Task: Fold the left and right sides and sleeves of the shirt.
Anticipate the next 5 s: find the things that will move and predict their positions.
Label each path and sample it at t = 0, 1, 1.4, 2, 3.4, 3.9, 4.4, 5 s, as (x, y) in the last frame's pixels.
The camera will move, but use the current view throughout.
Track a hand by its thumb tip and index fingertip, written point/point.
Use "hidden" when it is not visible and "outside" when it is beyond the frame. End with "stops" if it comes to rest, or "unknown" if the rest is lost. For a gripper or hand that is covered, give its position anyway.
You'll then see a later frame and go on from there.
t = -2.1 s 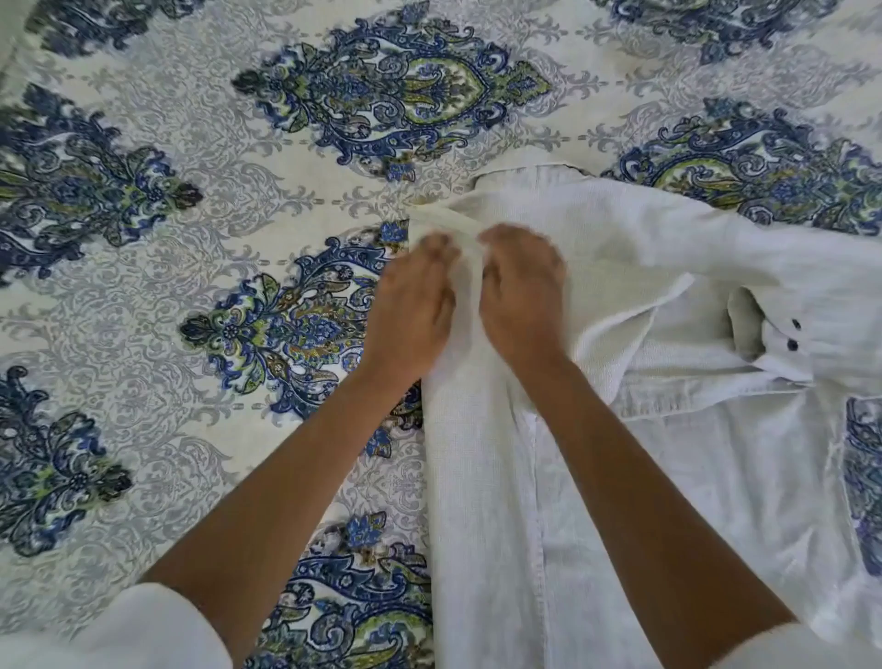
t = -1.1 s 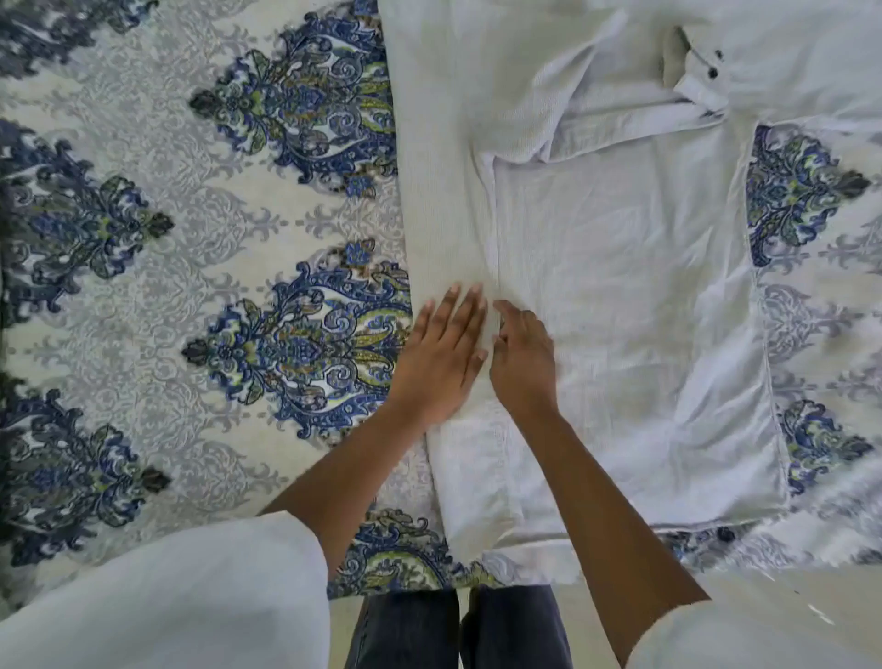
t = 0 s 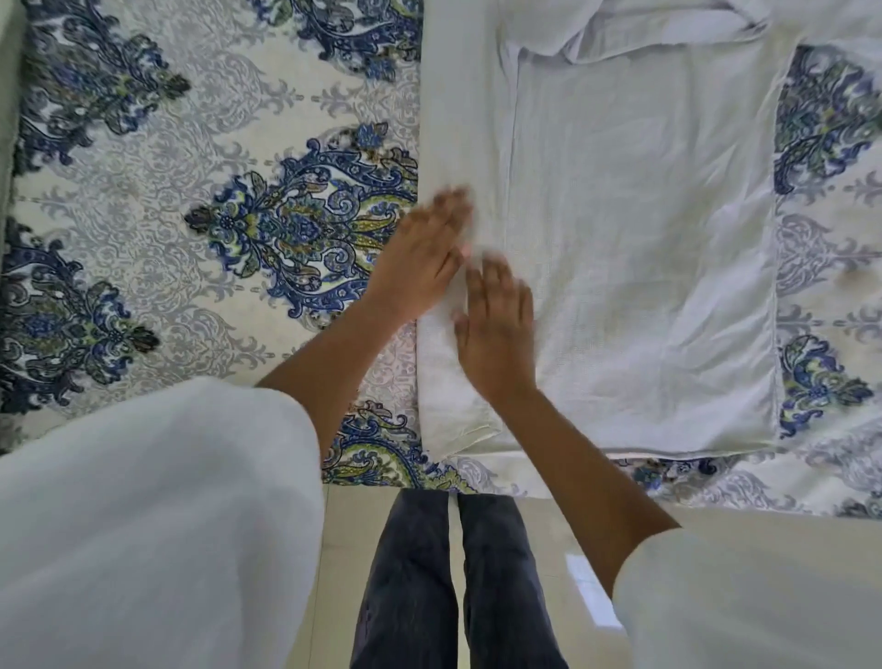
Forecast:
white long-sleeved shirt: (599, 152) (589, 139) (594, 134) (599, 139) (593, 121) (603, 109) (611, 129) (604, 123)
left hand: (461, 249)/(461, 203) (482, 275)/(487, 231) (518, 101)/(517, 88) (555, 36)/(557, 1) (466, 349)/(477, 319) (462, 337)/(471, 325) (451, 347)/(460, 331) (448, 382)/(454, 360)
right hand: (468, 309)/(478, 272) (443, 79)/(444, 36) (653, 37)/(647, 25) outside (493, 261)/(486, 280) (518, 328)/(504, 306) (486, 407)/(496, 399) (495, 384)/(495, 363)

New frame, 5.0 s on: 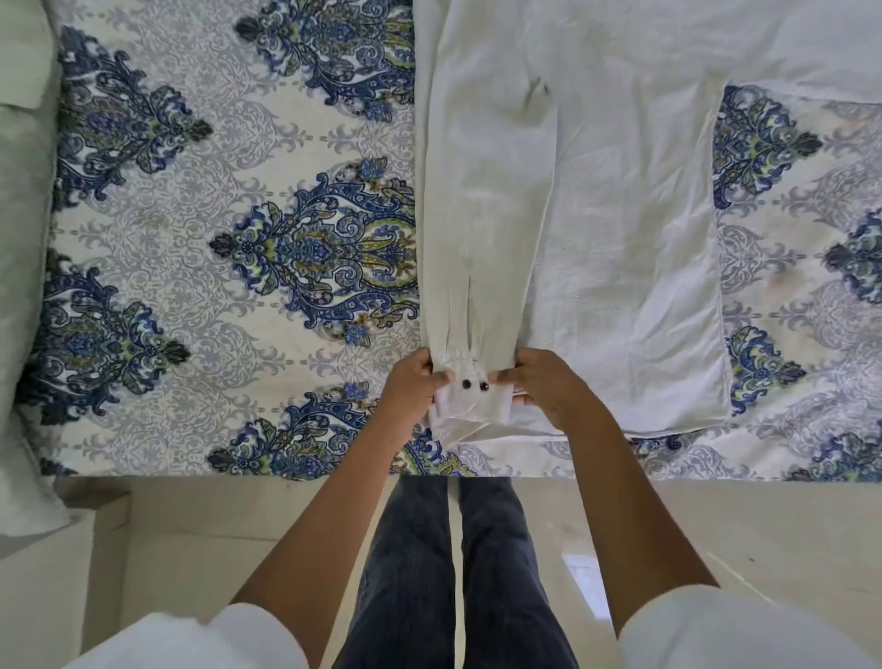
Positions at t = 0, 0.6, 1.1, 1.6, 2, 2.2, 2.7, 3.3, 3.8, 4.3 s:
left hand: (447, 379)/(452, 360) (441, 324)/(416, 314) (455, 137)/(454, 131) outside outside outside outside outside outside outside
right hand: (489, 378)/(487, 361) (499, 320)/(510, 326) (548, 117)/(548, 125) (541, 94)/(534, 91) (552, 96)/(551, 84) (542, 83)/(542, 77) (571, 80)/(556, 96) (552, 98)/(557, 122) (480, 79)/(484, 87) (444, 67)/(457, 69)

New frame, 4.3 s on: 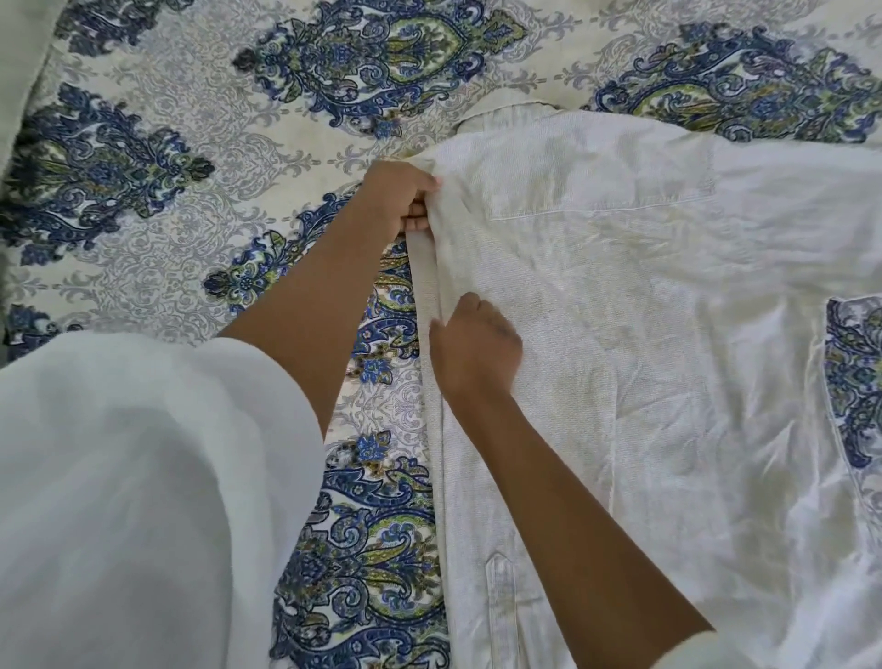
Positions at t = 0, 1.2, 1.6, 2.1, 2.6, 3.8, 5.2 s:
white long-sleeved shirt: (627, 400) (626, 405) (635, 409) (641, 424) (646, 435) (636, 434) (628, 425)
left hand: (439, 189)/(437, 186) (441, 194)/(435, 194) (451, 309)/(431, 307) (473, 523)/(441, 512) (503, 645)/(480, 646) (550, 658)/(536, 581) (488, 469)/(473, 401)
right hand: (451, 313)/(466, 305) (548, 332)/(558, 339) (561, 389)/(553, 369) (580, 573)/(608, 604) outside (533, 451)/(511, 409) (540, 386)/(549, 337)

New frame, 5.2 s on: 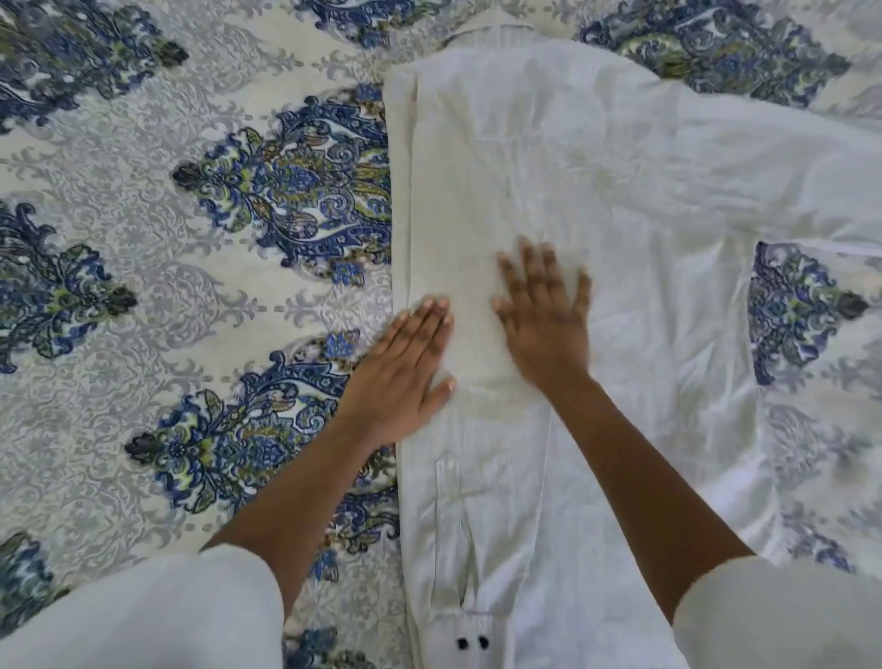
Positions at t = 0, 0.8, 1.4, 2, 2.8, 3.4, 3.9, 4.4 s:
white long-sleeved shirt: (579, 338) (591, 365) (626, 339) (645, 285) (563, 357) (549, 358) (578, 380) (584, 399)
left hand: (450, 374)/(441, 313) (585, 478)/(562, 431) (752, 329)/(758, 307) (755, 237)/(750, 200) (595, 259)/(603, 249) (585, 345)/(588, 343) (605, 515)/(619, 523) (638, 622)/(638, 612)
right hand: (504, 301)/(516, 259) (682, 471)/(681, 427) (777, 555)/(812, 572) (750, 396)/(764, 408) (643, 482)/(646, 435) (667, 630)/(647, 594) outside/(721, 637) outside/(709, 648)

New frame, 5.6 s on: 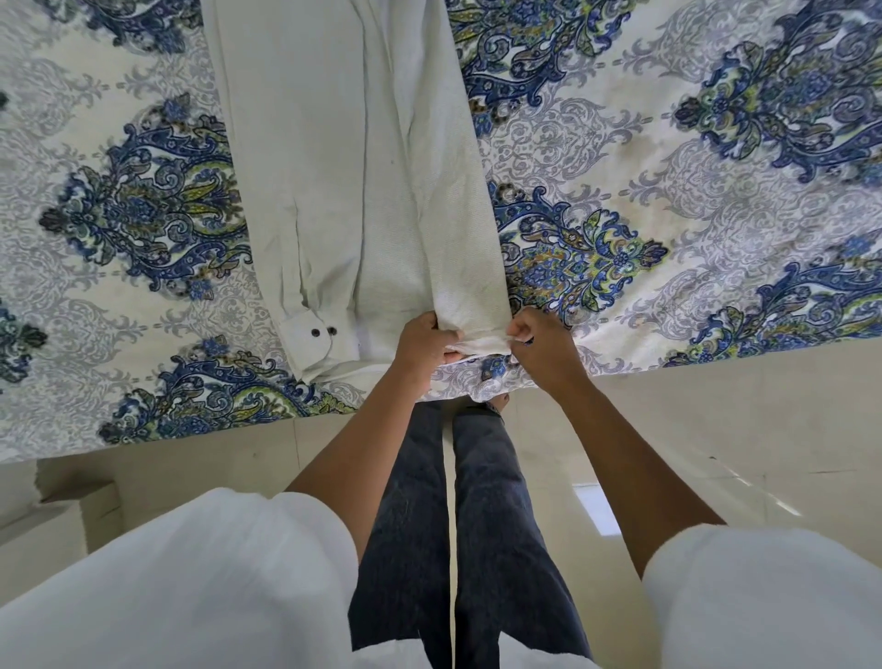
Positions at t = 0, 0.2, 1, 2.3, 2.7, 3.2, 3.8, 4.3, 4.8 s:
white long-sleeved shirt: (351, 110) (349, 114) (345, 106) (338, 86) (340, 88) (333, 60) (318, 46) (321, 35) (326, 39)
left hand: (464, 337)/(461, 323) (469, 335)/(468, 325) (433, 330)/(443, 332) (421, 87)/(430, 52) (404, 47)/(415, 28) outside outside outside outside
right hand: (512, 346)/(508, 337) (514, 352)/(510, 343) (495, 341)/(488, 331) (436, 148)/(441, 134) (439, 166)/(452, 148) outside outside outside outside

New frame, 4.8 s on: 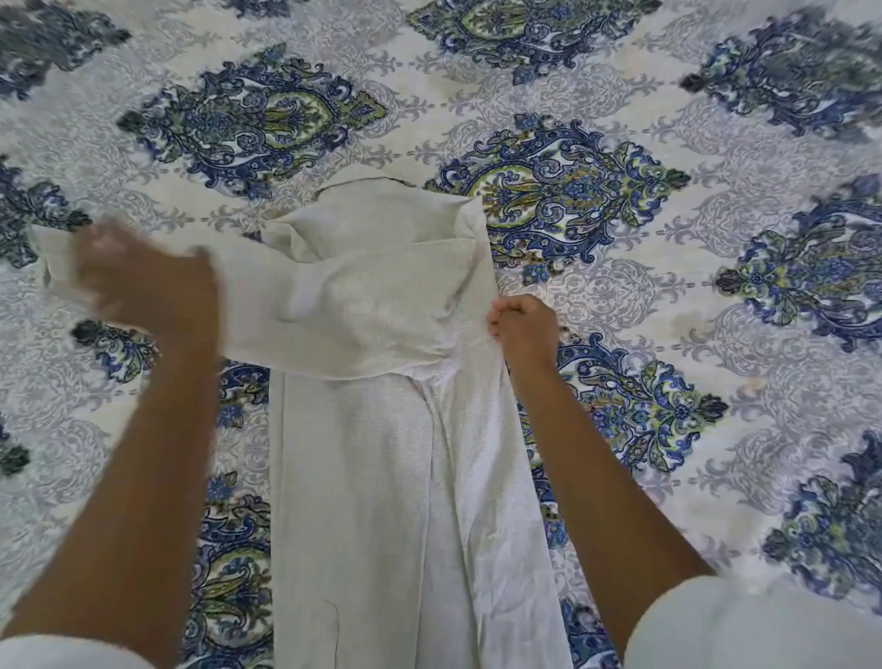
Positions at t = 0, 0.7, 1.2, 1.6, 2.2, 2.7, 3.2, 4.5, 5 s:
white long-sleeved shirt: (395, 441) (397, 438) (407, 432) (398, 436) (403, 440) (402, 476) (404, 490) (403, 514) (398, 481)
left hand: (272, 242)/(215, 228) (407, 255)/(395, 252) (457, 221)/(449, 204) (487, 273)/(474, 237) (485, 548)/(498, 496) outside outside outside (463, 609)/(458, 593)
right hand: (494, 321)/(489, 307) (499, 260)/(486, 261) (473, 312)/(468, 291) (479, 388)/(493, 355) (511, 607)/(531, 555) outside/(573, 664) outside outside (547, 596)/(516, 560)

